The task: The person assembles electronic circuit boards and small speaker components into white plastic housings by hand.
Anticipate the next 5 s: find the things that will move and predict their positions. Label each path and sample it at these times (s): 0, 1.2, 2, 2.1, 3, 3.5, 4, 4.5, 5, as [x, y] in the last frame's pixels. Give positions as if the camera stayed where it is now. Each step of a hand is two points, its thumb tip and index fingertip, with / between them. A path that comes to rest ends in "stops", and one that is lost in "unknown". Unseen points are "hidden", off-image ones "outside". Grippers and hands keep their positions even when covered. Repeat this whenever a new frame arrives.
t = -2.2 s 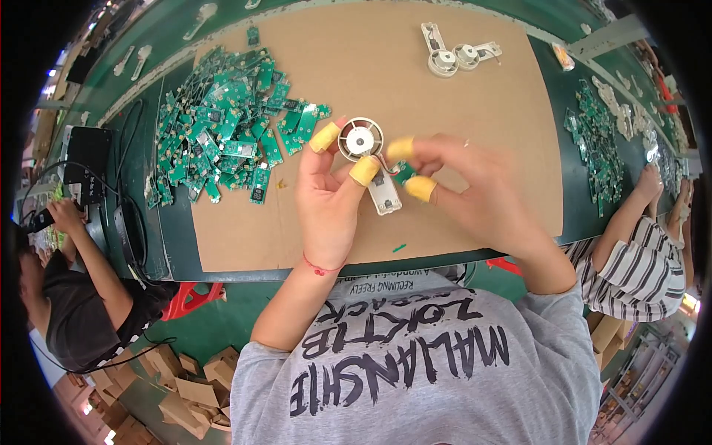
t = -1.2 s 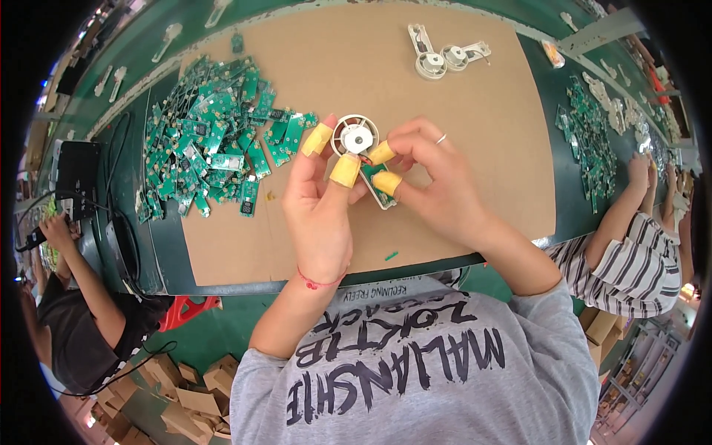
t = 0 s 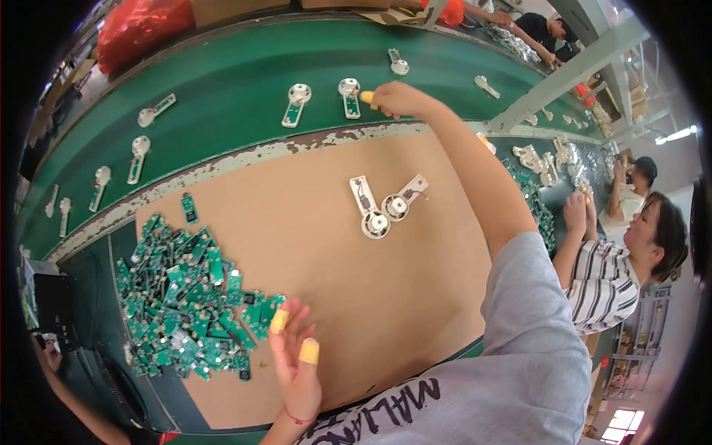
white plastic housing: hidden [365, 320] [354, 334] [354, 335] [368, 340] [391, 389] [395, 391] [402, 394] [351, 354]
green circuit board: [267, 313] [267, 313] [312, 320] [325, 338] [325, 362] [344, 364] [354, 363] [357, 369] [348, 356]
left hand: [311, 340]/[283, 304] [365, 364]/[362, 351] [306, 328]/[303, 306] [326, 339]/[316, 319] [322, 365]/[310, 351] [345, 365]/[338, 360] [340, 365]/[345, 368] [337, 375]/[346, 375] [330, 347]/[317, 320]
right hand: [372, 98]/[381, 106] [397, 318]/[373, 318] [370, 341]/[355, 335] [371, 341]/[354, 336] [379, 335]/[375, 331] [377, 366]/[368, 367] [370, 367]/[365, 373] [374, 373]/[365, 381] [369, 365]/[371, 363]

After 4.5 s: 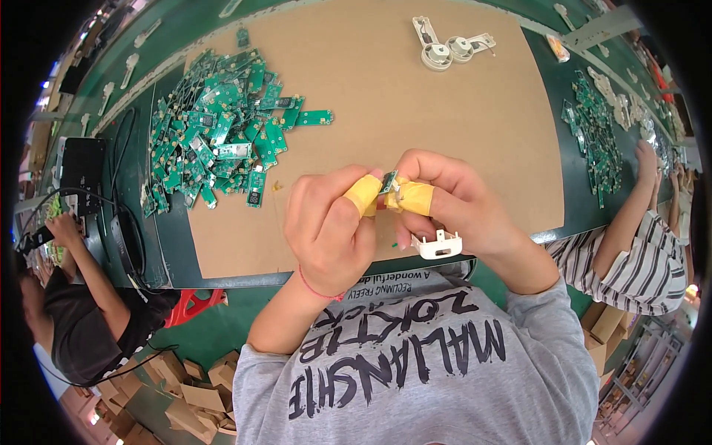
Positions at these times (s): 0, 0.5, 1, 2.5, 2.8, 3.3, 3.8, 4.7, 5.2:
white plastic housing: [438, 243] [386, 194] [399, 198] [377, 165] [374, 158] [383, 36] outside stops
green circuit board: [387, 184] [379, 155] [396, 126] [390, 189] [387, 178] [389, 46] outside outside hidden
white plastic housing: hidden hidden hidden hidden hidden hidden hidden [455, 34] [395, 191]
left hand: [361, 201]/[371, 188] [361, 165]/[353, 137] [391, 178]/[398, 145] [364, 158]/[350, 115] [363, 157]/[347, 111] [358, 140]/[310, 95] [366, 170]/[361, 141] [346, 160]/[351, 135] [285, 143]/[288, 119]
right hand: [408, 190]/[394, 202] [404, 180]/[407, 171] [419, 163]/[413, 149] [402, 185]/[393, 158] [398, 179]/[402, 157] [393, 49]/[390, 68] outside [486, 40]/[469, 21] [407, 184]/[397, 173]

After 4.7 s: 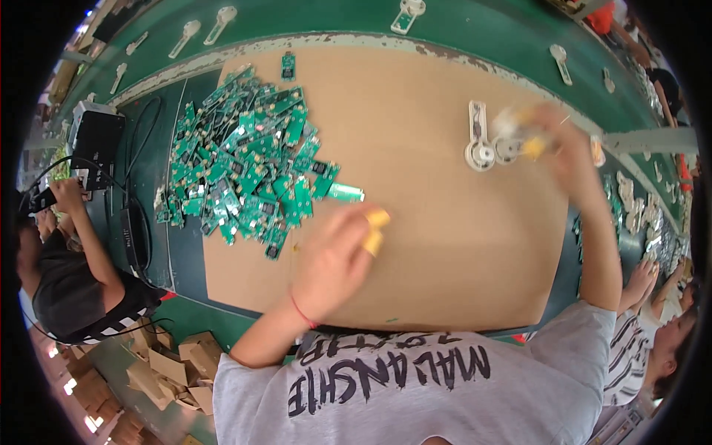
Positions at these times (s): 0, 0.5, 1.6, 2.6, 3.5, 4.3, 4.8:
white plastic housing: [510, 122] [405, 283] [414, 326] [408, 332] [395, 307] [414, 316] [419, 338]
green circuit board: [325, 181] [328, 187] [409, 269] [404, 280] [400, 283] [407, 290] [402, 301]
left hand: [367, 236]/[379, 215] [313, 197]/[322, 175] [389, 278]/[409, 256] [383, 287]/[401, 268] [393, 269]/[403, 249] [404, 278]/[426, 252] [421, 313]/[440, 275]
right hand: [538, 138]/[529, 114] [415, 265]/[409, 256] [419, 275]/[433, 274] [405, 285]/[420, 275] [417, 273]/[417, 272] [430, 289]/[422, 280] [425, 296]/[419, 288]

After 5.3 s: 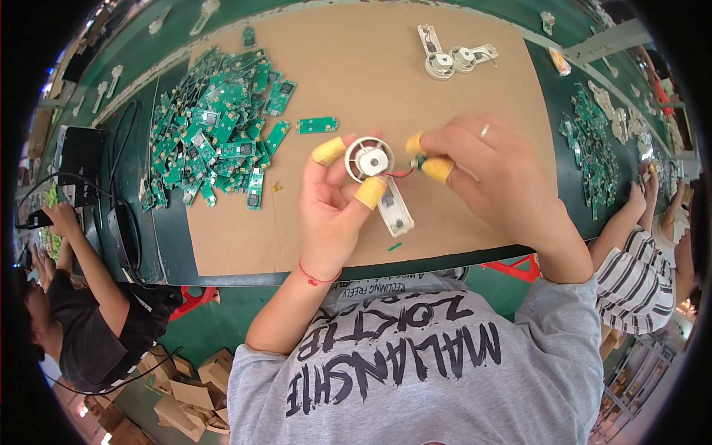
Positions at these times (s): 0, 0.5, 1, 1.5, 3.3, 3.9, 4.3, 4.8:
white plastic housing: [380, 185] [382, 169] [383, 161] [385, 157] outside outside outside hidden
green circuit board: [419, 162] [400, 193] [400, 188] [398, 179] hidden outside outside hidden
white plastic housing: [473, 57] [473, 57] [473, 57] [473, 57] [382, 157] [371, 182] [396, 191] [418, 210]
green circuit board: [318, 125] [318, 125] [318, 125] [318, 125] [318, 125] [318, 125] [324, 129] [326, 192]
left hand: [381, 182]/[357, 137] [379, 165]/[349, 121] [375, 157]/[350, 117] [369, 157]/[353, 116] [357, 179]/[361, 145] [345, 195]/[355, 150] [322, 140]/[334, 121] [320, 204]/[323, 186]
right hand: [435, 181]/[422, 157] [406, 181]/[400, 159] [408, 179]/[403, 157] [404, 175]/[413, 140] [403, 163]/[392, 147] [404, 183]/[389, 182] [410, 171]/[398, 162] [416, 184]/[406, 176]

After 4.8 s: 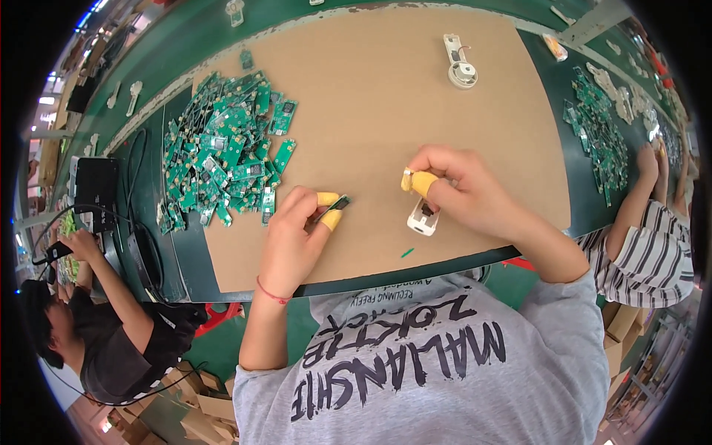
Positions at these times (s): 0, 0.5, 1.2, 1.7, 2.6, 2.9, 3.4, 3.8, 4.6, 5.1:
white plastic housing: [425, 216] [403, 241] [402, 250] [386, 258] [389, 230] [375, 255] [383, 234] [371, 204] [362, 195] [358, 193]
green circuit board: [336, 205] [347, 188] [368, 228] [374, 243] [373, 214] [369, 235] [378, 187] [386, 191] [382, 209] [379, 207]
left hand: [332, 217]/[333, 199] [356, 192]/[345, 173] [357, 203]/[372, 214] [366, 209]/[387, 229] [339, 182]/[351, 168] [373, 200]/[414, 210] [368, 201]/[388, 183] [359, 187]/[358, 151] [364, 186]/[356, 149] [366, 192]/[349, 145]
right hand: [422, 190]/[412, 182] [408, 209]/[406, 198] [407, 219]/[407, 211] [394, 232]/[406, 213] [402, 210]/[405, 201] [391, 259]/[393, 231] [421, 205]/[409, 190] [414, 196]/[405, 179] [403, 206]/[387, 178] [401, 201]/[386, 171]

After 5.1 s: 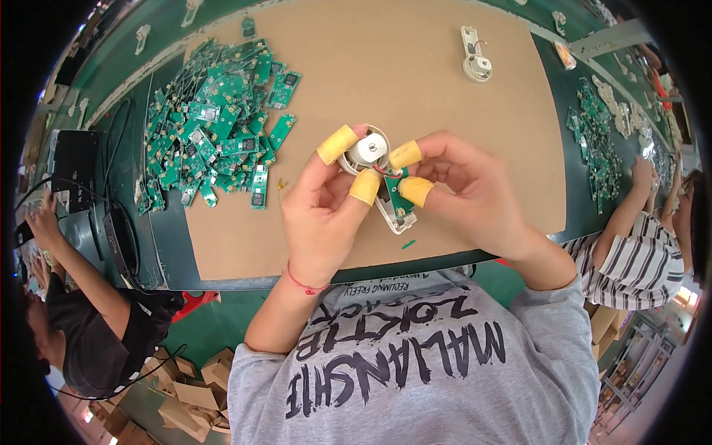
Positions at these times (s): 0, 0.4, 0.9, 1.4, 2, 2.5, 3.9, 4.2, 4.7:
white plastic housing: [378, 178] [376, 172] [377, 149] outside outside stops
green circuit board: [399, 195] [391, 197] [389, 169] [372, 1] outside stops
white plastic housing: hidden hidden hidden outside outside [438, 38] [441, 228] [443, 221] [438, 218]
green circuit board: [283, 90] [283, 90] [283, 90] [283, 90] [283, 90] hidden [392, 168] [395, 163] [408, 162]
left hand: [374, 177]/[361, 125] [367, 170]/[350, 118] [365, 158]/[341, 108] [358, 155]/[308, 96] [372, 170]/[343, 109] [305, 110]/[304, 97] [389, 181]/[402, 148] [385, 179]/[401, 147] [379, 176]/[393, 150]
right hand: [412, 190]/[398, 157] [404, 195]/[390, 167] [400, 181]/[395, 159] [377, 5]/[386, 27] outside [422, 20]/[415, 16] [425, 182]/[412, 197] [426, 168]/[416, 188] [422, 164]/[409, 185]

